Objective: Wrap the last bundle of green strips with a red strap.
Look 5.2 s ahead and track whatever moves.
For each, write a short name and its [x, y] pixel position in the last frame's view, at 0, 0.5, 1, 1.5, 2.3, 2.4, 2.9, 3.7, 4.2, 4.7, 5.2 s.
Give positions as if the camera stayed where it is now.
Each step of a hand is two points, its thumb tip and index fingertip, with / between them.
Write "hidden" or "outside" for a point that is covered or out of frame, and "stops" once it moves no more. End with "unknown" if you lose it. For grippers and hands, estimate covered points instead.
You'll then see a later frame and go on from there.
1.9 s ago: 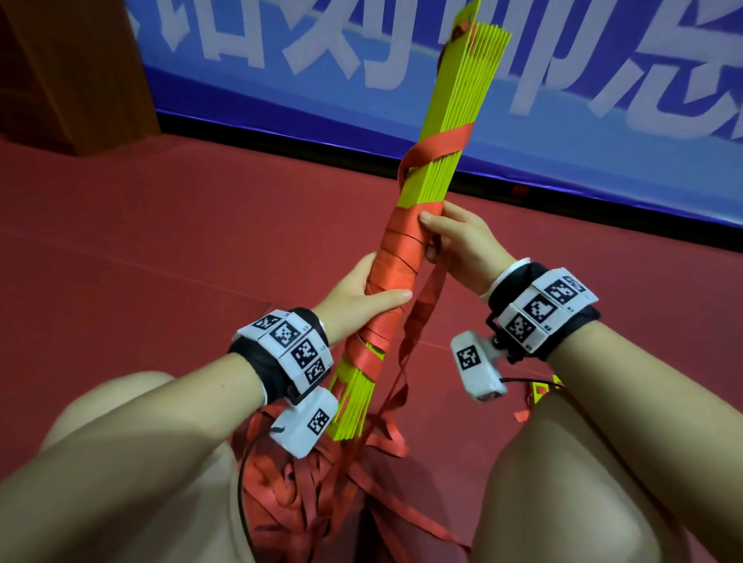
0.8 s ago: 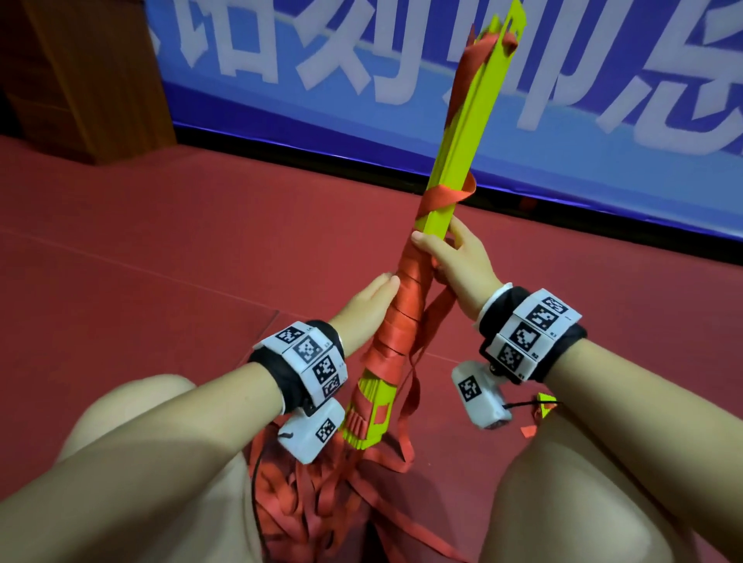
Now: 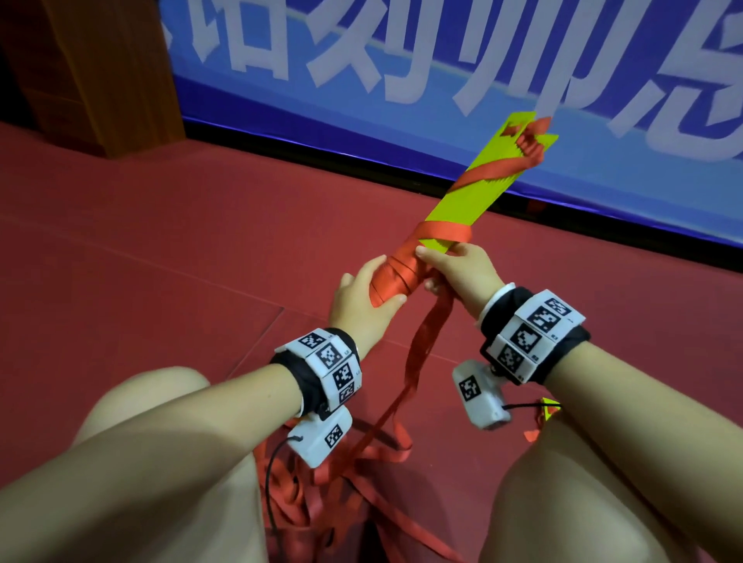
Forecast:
bundle of yellow-green strips: [409, 262] [406, 252] [407, 239] [402, 272] [421, 265] [420, 266] [394, 259] [404, 266] [405, 252] [395, 252] [401, 259]
long red strap: [427, 331] [418, 327] [428, 313] [432, 329] [444, 318] [447, 317] [426, 321] [432, 308] [446, 326] [425, 323] [409, 326]
left hand: [400, 292]/[382, 250] [408, 295]/[386, 259] [404, 281]/[397, 243] [407, 296]/[397, 255] [425, 284]/[422, 261] [427, 287]/[423, 265] [398, 271]/[386, 245] [404, 275]/[409, 257] [405, 269]/[392, 231] [396, 271]/[380, 229] [382, 274]/[389, 244]
right hand: [416, 248]/[422, 253] [416, 239]/[435, 201] [414, 232]/[427, 190] [419, 253]/[414, 239] [424, 230]/[423, 233] [427, 231]/[422, 234] [416, 226]/[430, 213] [415, 220]/[412, 228] [427, 222]/[420, 243] [423, 237]/[424, 235] [408, 225]/[415, 232]

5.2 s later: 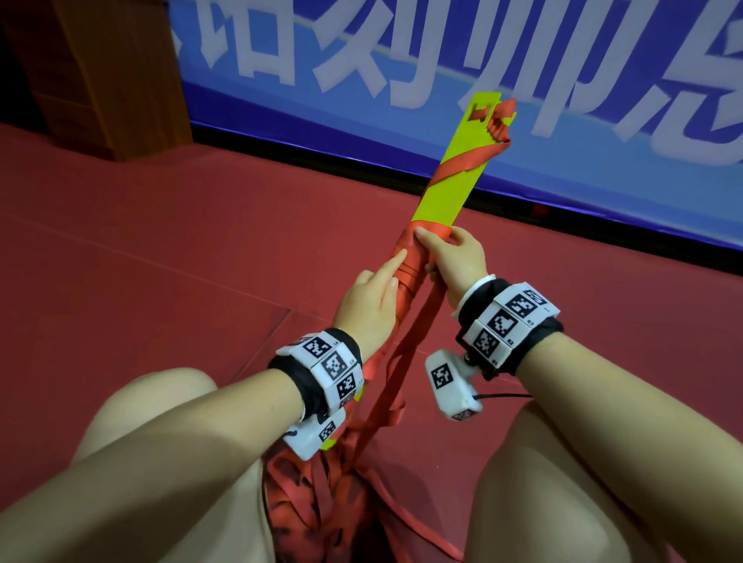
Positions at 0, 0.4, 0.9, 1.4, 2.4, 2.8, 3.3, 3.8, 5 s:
bundle of yellow-green strips: [411, 261] [405, 266] [396, 280] [406, 287] [395, 282] [397, 286] [424, 285] [430, 276] [401, 268]
long red strap: [418, 327] [427, 319] [432, 334] [437, 348] [437, 330] [425, 323] [443, 323] [452, 290] [438, 312]
left hand: [392, 276]/[399, 246] [418, 288]/[412, 263] [407, 298]/[381, 239] [416, 313]/[387, 246] [409, 288]/[381, 230] [415, 294]/[387, 239] [406, 282]/[415, 245] [432, 267]/[441, 257] [420, 289]/[410, 266]
right hand: [418, 228]/[425, 235] [417, 224]/[413, 223] [413, 230]/[409, 233] [404, 243]/[414, 260] [427, 250]/[425, 257] [420, 242]/[417, 258] [416, 240]/[424, 254] [437, 216]/[442, 236] [416, 207]/[411, 212]

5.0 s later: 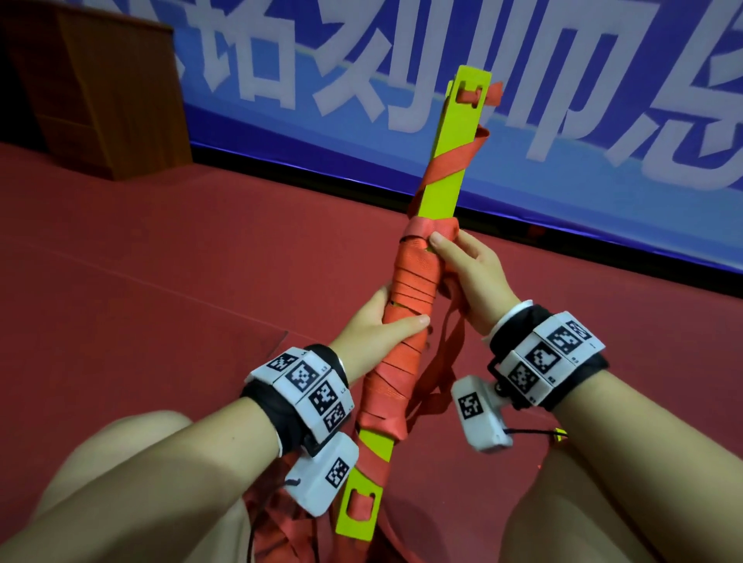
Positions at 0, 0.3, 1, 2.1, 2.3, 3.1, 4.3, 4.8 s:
bundle of yellow-green strips: [411, 296] [397, 296] [411, 292] [425, 307] [420, 311] [417, 302] [429, 308] [416, 295]
long red strap: [450, 342] [437, 325] [452, 339] [474, 336] [468, 333] [452, 348] [455, 344] [459, 339]
left hand: [431, 318]/[419, 294] [414, 309]/[405, 286] [423, 311]/[398, 266] [430, 298]/[413, 248] [427, 299]/[411, 249] [428, 312]/[430, 296] [440, 316]/[422, 261] [427, 325]/[395, 255]
right hand: [427, 234]/[421, 238] [421, 249]/[410, 255] [446, 260]/[441, 266] [448, 273]/[448, 271] [461, 278]/[449, 261] [423, 249]/[426, 255] [431, 255]/[446, 255] [428, 247]/[430, 251]

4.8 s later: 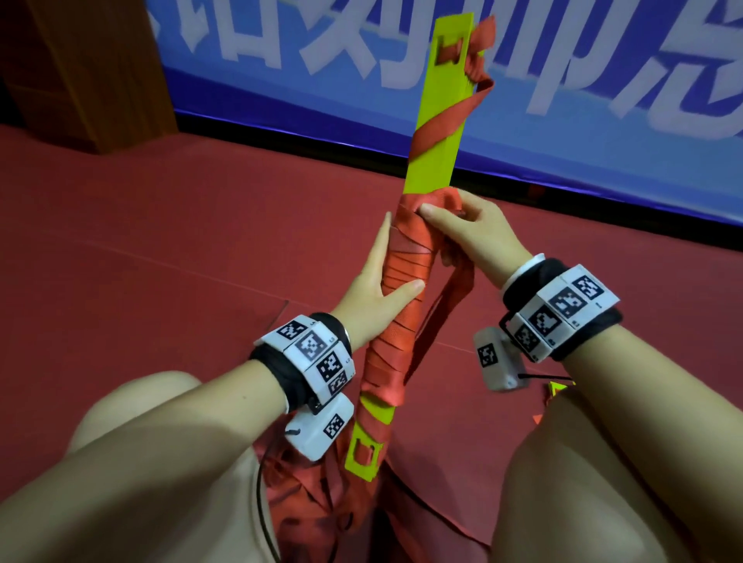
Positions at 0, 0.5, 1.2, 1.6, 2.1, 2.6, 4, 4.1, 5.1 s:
bundle of yellow-green strips: [410, 255] [415, 264] [397, 260] [405, 279] [405, 246] [410, 242] [416, 258] [415, 253] [317, 245]
long red strap: [453, 296] [439, 302] [453, 327] [434, 317] [444, 307] [435, 320] [451, 318] [449, 316] [501, 303]
left hand: [422, 284]/[388, 216] [413, 275]/[402, 216] [415, 254]/[392, 208] [402, 257]/[403, 221] [407, 251]/[380, 201] [419, 260]/[396, 215] [427, 264]/[400, 209] [429, 262]/[394, 204] [336, 220]/[287, 168]
right hand: [421, 206]/[423, 209] [425, 214]/[430, 203] [425, 212]/[418, 204] [409, 224]/[406, 223] [414, 214]/[408, 216] [421, 199]/[423, 183] [413, 213]/[413, 181] [414, 208]/[414, 176] [485, 276]/[486, 278]

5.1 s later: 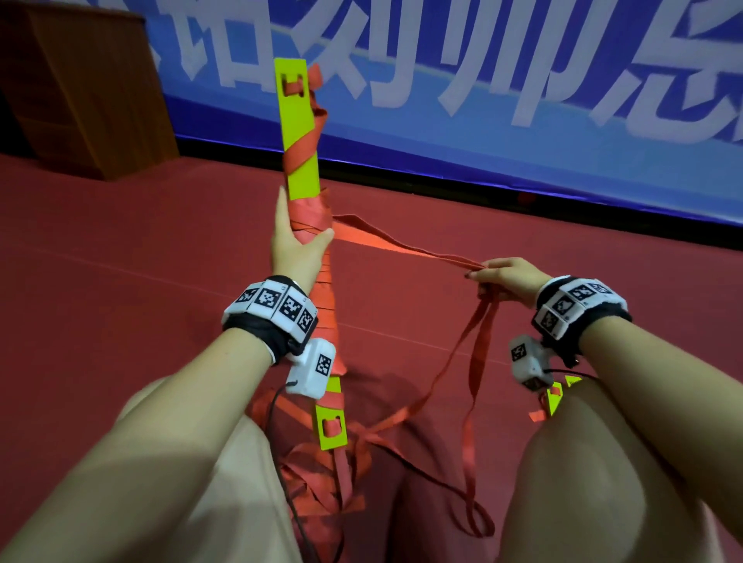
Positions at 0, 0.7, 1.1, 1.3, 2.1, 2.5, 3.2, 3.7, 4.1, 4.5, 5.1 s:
bundle of yellow-green strips: [315, 255] [367, 254] [358, 265] [365, 273] [393, 244] [391, 254] [391, 259] [392, 264] [411, 266] [417, 249] [388, 263]
long red strap: [485, 302] [398, 305] [451, 304] [442, 311] [431, 310] [442, 313] [422, 325] [426, 314] [441, 309] [444, 309] [468, 304]
left hand: [331, 232]/[286, 188] [390, 250]/[359, 185] [378, 256]/[350, 198] [383, 256]/[353, 201] [395, 240]/[355, 198] [407, 268]/[394, 232] [397, 261]/[380, 222] [399, 265]/[382, 215] [402, 259]/[395, 221] [411, 258]/[415, 235] [402, 257]/[374, 217]
right hand: [469, 278]/[470, 280] [394, 241]/[376, 243] [407, 231]/[401, 235] [410, 221]/[399, 234] [398, 206]/[405, 176] [406, 207]/[398, 217] [408, 215]/[411, 219] [399, 197]/[393, 201] [405, 200]/[409, 210] [419, 193]/[410, 200] [435, 224]/[440, 231]

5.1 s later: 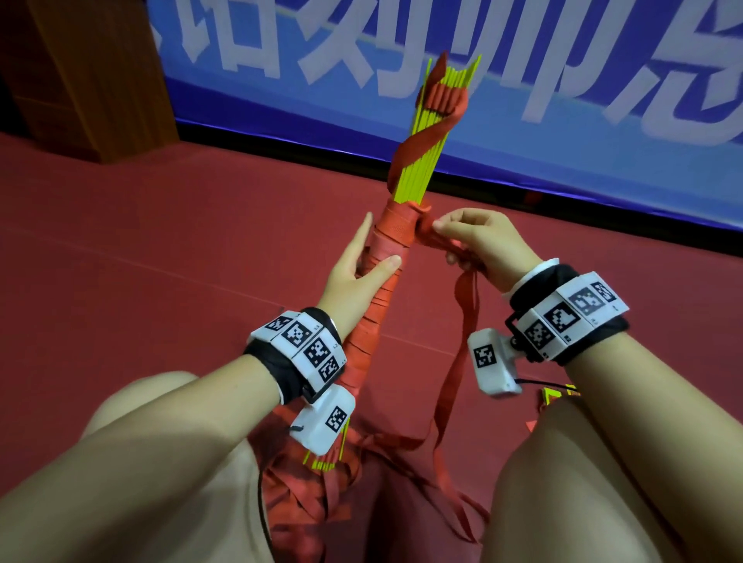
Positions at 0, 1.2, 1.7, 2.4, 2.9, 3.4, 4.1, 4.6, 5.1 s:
bundle of yellow-green strips: [381, 265] [384, 256] [380, 272] [397, 270] [385, 277] [380, 284] [393, 283] [398, 274] [382, 279]
long red strap: [467, 313] [431, 319] [437, 320] [428, 322] [452, 320] [446, 321] [426, 341] [428, 334] [463, 316]
left hand: [396, 259]/[368, 213] [406, 266]/[393, 239] [398, 263]/[368, 207] [416, 279]/[408, 240] [404, 266]/[376, 210] [405, 271]/[368, 213] [376, 255]/[364, 208] [378, 246]/[378, 217] [384, 247]/[393, 255]
right hand: [434, 223]/[439, 231] [402, 200]/[393, 193] [425, 215]/[421, 225] [401, 204]/[398, 207] [418, 214]/[421, 224] [415, 225]/[418, 228] [388, 209]/[420, 176] [394, 206]/[403, 185] [416, 196]/[416, 223]

